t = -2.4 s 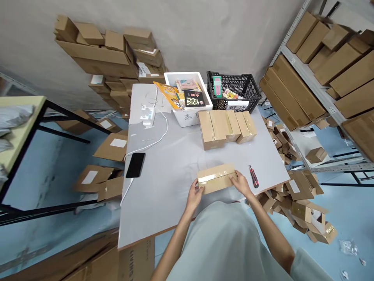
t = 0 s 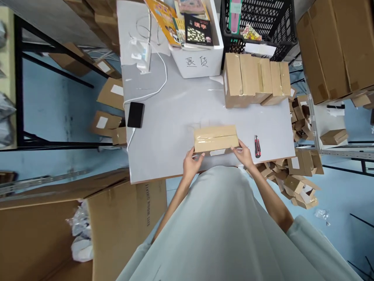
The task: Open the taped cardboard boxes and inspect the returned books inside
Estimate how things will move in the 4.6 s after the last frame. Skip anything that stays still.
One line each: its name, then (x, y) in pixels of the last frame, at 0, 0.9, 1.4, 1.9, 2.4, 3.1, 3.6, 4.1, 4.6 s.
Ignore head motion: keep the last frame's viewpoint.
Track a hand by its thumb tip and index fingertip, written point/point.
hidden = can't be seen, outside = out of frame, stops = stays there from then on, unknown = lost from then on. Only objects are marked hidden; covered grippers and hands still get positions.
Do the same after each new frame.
left hand: (203, 153)/(197, 145) (200, 144)/(195, 140) (204, 157)/(202, 150) (198, 150)/(197, 147) (199, 144)/(199, 142) (204, 157)/(203, 151) (202, 150)/(201, 144) (199, 153)/(199, 148) (202, 157)/(202, 150)
right hand: (231, 147)/(234, 138) (231, 136)/(232, 135) (230, 149)/(230, 142) (239, 142)/(237, 139) (239, 137)/(237, 137) (237, 149)/(235, 147) (238, 141)/(235, 139) (241, 144)/(238, 142) (240, 149)/(236, 145)

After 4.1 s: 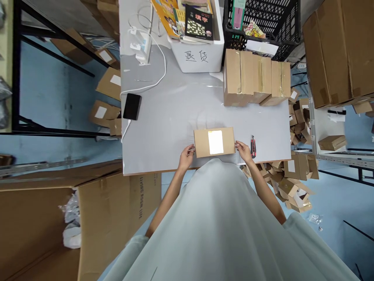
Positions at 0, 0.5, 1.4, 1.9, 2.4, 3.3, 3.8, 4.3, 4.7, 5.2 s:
taped cardboard box with white label: (214, 142) (215, 138) (213, 133) (213, 137) (212, 144) (214, 144) (213, 144) (214, 144) (213, 144) (218, 133)
left hand: (193, 150)/(194, 145) (195, 154)/(196, 147) (193, 137)/(193, 135) (200, 150)/(194, 142) (195, 140)/(194, 141) (204, 135)/(205, 136) (204, 135)/(202, 131) (201, 134)/(197, 130) (193, 134)/(192, 137) (202, 137)/(197, 136)
right hand: (237, 144)/(234, 141) (235, 149)/(231, 145) (233, 133)/(230, 134) (231, 144)/(231, 140) (230, 138)/(229, 140) (230, 139)/(229, 140) (230, 139)/(229, 139) (231, 140)/(230, 140) (231, 139)/(229, 138) (239, 141)/(235, 139)

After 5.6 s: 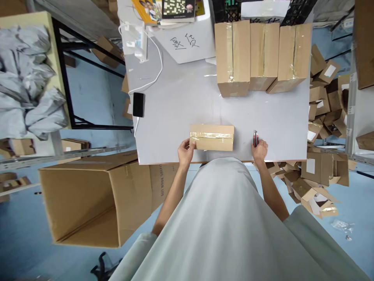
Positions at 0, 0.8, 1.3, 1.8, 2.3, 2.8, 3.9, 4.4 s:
taped cardboard box with white label: (212, 137) (212, 136) (207, 138) (208, 139) (211, 138) (212, 137) (234, 135) (222, 138)
red and black utility knife: (256, 140) (209, 140) (198, 138) (192, 140) (197, 139) (263, 140) (259, 145) (228, 146)
left hand: (195, 141)/(192, 140) (198, 142)/(196, 130) (194, 144)/(197, 131) (195, 145)/(197, 131) (196, 145)/(197, 131) (196, 143)/(194, 131) (221, 155)/(213, 120) (202, 131)/(203, 123)
right hand: (252, 144)/(257, 141) (216, 143)/(214, 138) (205, 140)/(204, 138) (198, 141)/(197, 140) (202, 142)/(201, 142) (256, 143)/(250, 144) (253, 147)/(259, 143) (226, 151)/(232, 142)

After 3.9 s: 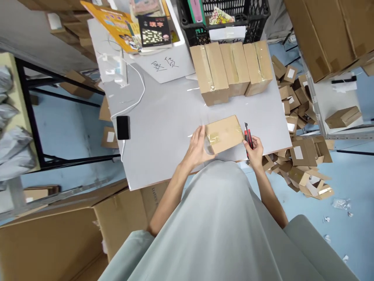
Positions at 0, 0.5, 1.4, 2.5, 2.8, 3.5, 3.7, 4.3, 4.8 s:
taped cardboard box with white label: (224, 134) (214, 138) (213, 141) (216, 141) (215, 139) (214, 137) (214, 138) (214, 139) (216, 141)
red and black utility knife: (248, 137) (223, 143) (206, 153) (213, 164) (226, 158) (235, 141) (233, 139) (232, 142) (242, 159)
left hand: (217, 155)/(203, 123) (194, 136)/(194, 130) (195, 139)/(197, 136) (198, 138)/(198, 136) (199, 137)/(200, 129) (223, 138)/(226, 130) (223, 139)/(227, 130) (224, 140)/(227, 131) (227, 146)/(229, 135)
right hand: (244, 141)/(248, 137) (220, 149)/(224, 140) (207, 159)/(207, 148) (219, 173)/(212, 163) (227, 166)/(226, 153) (236, 148)/(235, 136) (234, 146)/(233, 133) (235, 151)/(233, 134) (243, 164)/(245, 152)

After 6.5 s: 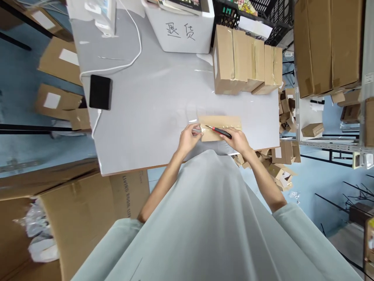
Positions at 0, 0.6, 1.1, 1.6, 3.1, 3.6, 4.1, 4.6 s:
taped cardboard box with white label: (220, 129) (220, 129) (219, 130) (223, 131) (230, 129) (233, 133) (229, 134) (230, 136)
red and black utility knife: (221, 132) (213, 130) (211, 129) (242, 130) (261, 143) (254, 136) (245, 140) (224, 147)
left hand: (202, 133)/(200, 125) (202, 133)/(201, 126) (200, 135)/(197, 127) (205, 135)/(200, 128) (241, 142)/(252, 118) (226, 152)/(218, 121) (214, 128)/(213, 125) (214, 129)/(214, 126)
right hand: (222, 135)/(220, 130) (216, 132)/(215, 130) (218, 128)/(216, 130) (245, 130)/(240, 133) (262, 143)/(255, 146) (252, 137)/(248, 138) (243, 145)/(244, 136) (225, 153)/(225, 142)

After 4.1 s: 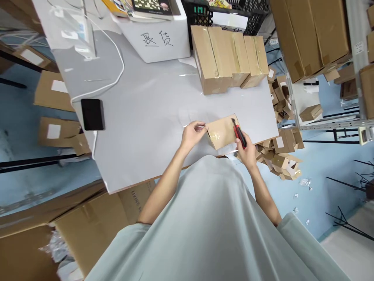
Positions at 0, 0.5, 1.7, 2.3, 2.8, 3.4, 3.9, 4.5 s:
red and black utility knife: (240, 134) (219, 145) (213, 142) (214, 144) (214, 143) (233, 151) (247, 139) (242, 130)
left hand: (207, 128)/(205, 125) (207, 129)/(207, 125) (205, 129)/(207, 125) (205, 130)/(206, 126) (209, 130)/(207, 125) (206, 129)/(204, 122) (236, 127)/(237, 122) (236, 126)/(235, 122)
right hand: (238, 139)/(238, 130) (221, 150)/(220, 139) (217, 148)/(217, 137) (219, 151)/(217, 141) (220, 151)/(217, 140) (236, 158)/(235, 146) (250, 145)/(248, 135) (244, 137)/(242, 125)

